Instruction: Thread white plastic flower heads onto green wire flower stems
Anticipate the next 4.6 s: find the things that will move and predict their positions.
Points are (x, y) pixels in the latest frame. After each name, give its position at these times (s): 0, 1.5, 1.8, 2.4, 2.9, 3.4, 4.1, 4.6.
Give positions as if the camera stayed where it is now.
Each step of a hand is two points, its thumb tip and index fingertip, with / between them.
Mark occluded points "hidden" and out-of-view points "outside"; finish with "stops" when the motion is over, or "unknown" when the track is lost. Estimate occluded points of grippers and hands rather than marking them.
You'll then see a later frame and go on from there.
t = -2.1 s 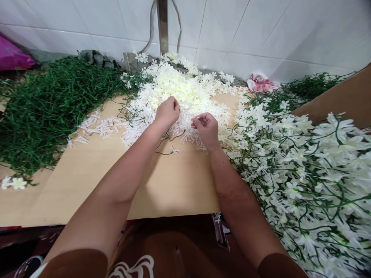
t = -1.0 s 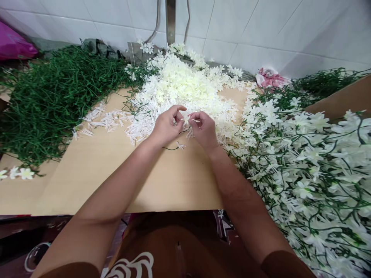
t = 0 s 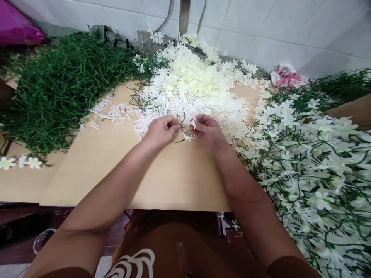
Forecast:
branched green wire stem: (181, 130) (176, 129) (174, 129) (170, 132) (172, 132) (175, 130) (174, 130) hidden
white plastic flower head: (193, 124) (185, 126) (186, 129) (182, 138) (182, 141) (185, 135) (183, 138) hidden
left hand: (179, 127)/(179, 128) (181, 127)/(178, 129) (181, 127)/(178, 130) (178, 138)/(176, 139) (177, 140)/(176, 140) (181, 134)/(174, 141) (184, 137)/(179, 144) (177, 128)/(177, 127)
right hand: (193, 123)/(195, 120) (184, 128)/(190, 126) (182, 132)/(188, 130) (178, 143)/(187, 138) (178, 143)/(184, 141) (180, 139)/(188, 136) (178, 141)/(186, 137) (223, 124)/(224, 114)

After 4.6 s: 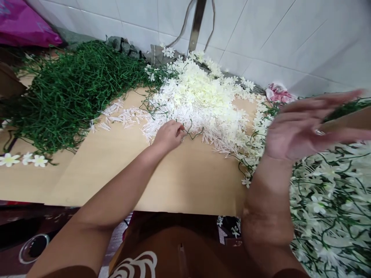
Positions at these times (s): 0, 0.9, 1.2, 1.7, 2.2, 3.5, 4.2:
green wire stem: (192, 135) (192, 135) (205, 132) hidden hidden hidden (197, 127)
left hand: (184, 133)/(183, 132) (171, 119)/(173, 116) (206, 132)/(204, 131) (207, 123)/(206, 121) (215, 116)/(214, 119) (200, 127)/(200, 126) (186, 124)/(185, 122)
right hand: (231, 132)/(230, 123) (209, 122)/(211, 122) (210, 119)/(214, 124) (216, 124)/(220, 123) (224, 122)/(228, 124) (207, 128)/(205, 130) (204, 125)/(209, 127)

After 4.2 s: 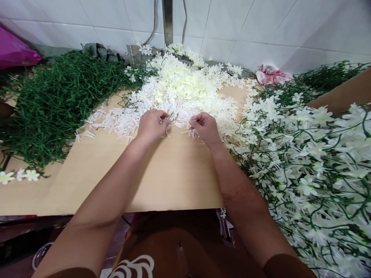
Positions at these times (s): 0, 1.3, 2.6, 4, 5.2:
green wire stem: (172, 123) (168, 144) (168, 147) (168, 149) (174, 152)
white plastic flower head: (191, 126) (181, 129) (179, 135) (181, 131) (179, 132)
left hand: (170, 120)/(169, 119) (183, 126)/(176, 131) (178, 134)/(176, 136) (182, 127)/(173, 138) (177, 128)/(174, 136)
right hand: (186, 120)/(192, 121) (180, 125)/(184, 126) (172, 139)/(182, 136) (179, 132)/(182, 131) (172, 133)/(183, 132)

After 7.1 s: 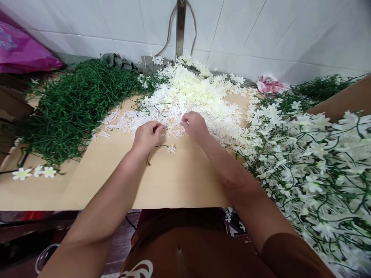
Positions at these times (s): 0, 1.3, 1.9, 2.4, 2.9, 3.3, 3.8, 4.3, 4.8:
white plastic flower head: hidden hidden (202, 119) (201, 122) (197, 126) (198, 125) (196, 127) (195, 128) (197, 126)
left hand: (162, 128)/(164, 129) (203, 118)/(203, 119) (201, 116)/(200, 119) (205, 123)/(200, 124) (202, 126)/(197, 128) (198, 126)/(195, 128) (195, 126)/(193, 128) (194, 129)/(192, 131) (197, 126)/(194, 126)
right hand: (183, 122)/(181, 124) (223, 111)/(223, 113) (207, 120)/(207, 121) (203, 123)/(204, 125) (200, 126)/(200, 129) (201, 124)/(202, 127) (200, 125)/(202, 129) (197, 127)/(198, 131) (197, 125)/(200, 125)

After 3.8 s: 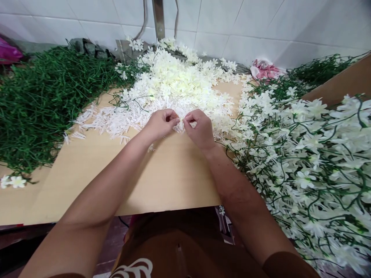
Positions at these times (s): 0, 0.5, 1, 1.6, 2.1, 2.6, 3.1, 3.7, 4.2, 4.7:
right hand: (185, 119)/(187, 124) (182, 123)/(183, 127) (180, 120)/(185, 120) (176, 122)/(181, 122) (180, 114)/(189, 120) (178, 118)/(183, 124) (177, 122)/(183, 127) (175, 122)/(183, 128) (177, 120)/(181, 119) (177, 125)/(175, 120)

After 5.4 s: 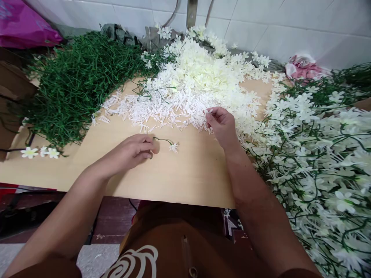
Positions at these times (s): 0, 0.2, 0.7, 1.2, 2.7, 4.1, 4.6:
green wire stem: (159, 140) (159, 138) (176, 129) (192, 121) (190, 123) (189, 127) hidden
white plastic flower head: (208, 113) (207, 113) (208, 113) (197, 122) (194, 124) (193, 125) hidden
left hand: (153, 154)/(157, 157) (153, 155)/(156, 156) (191, 120)/(185, 121) (195, 121)/(188, 123) (195, 118)/(187, 130) (193, 123)/(189, 132) (177, 110)/(181, 117)
right hand: (204, 112)/(206, 114) (204, 112)/(205, 115) (206, 113)/(206, 115) (196, 120)/(199, 122) (193, 125)/(197, 123) (187, 128)/(195, 126) (292, 72)/(318, 66)

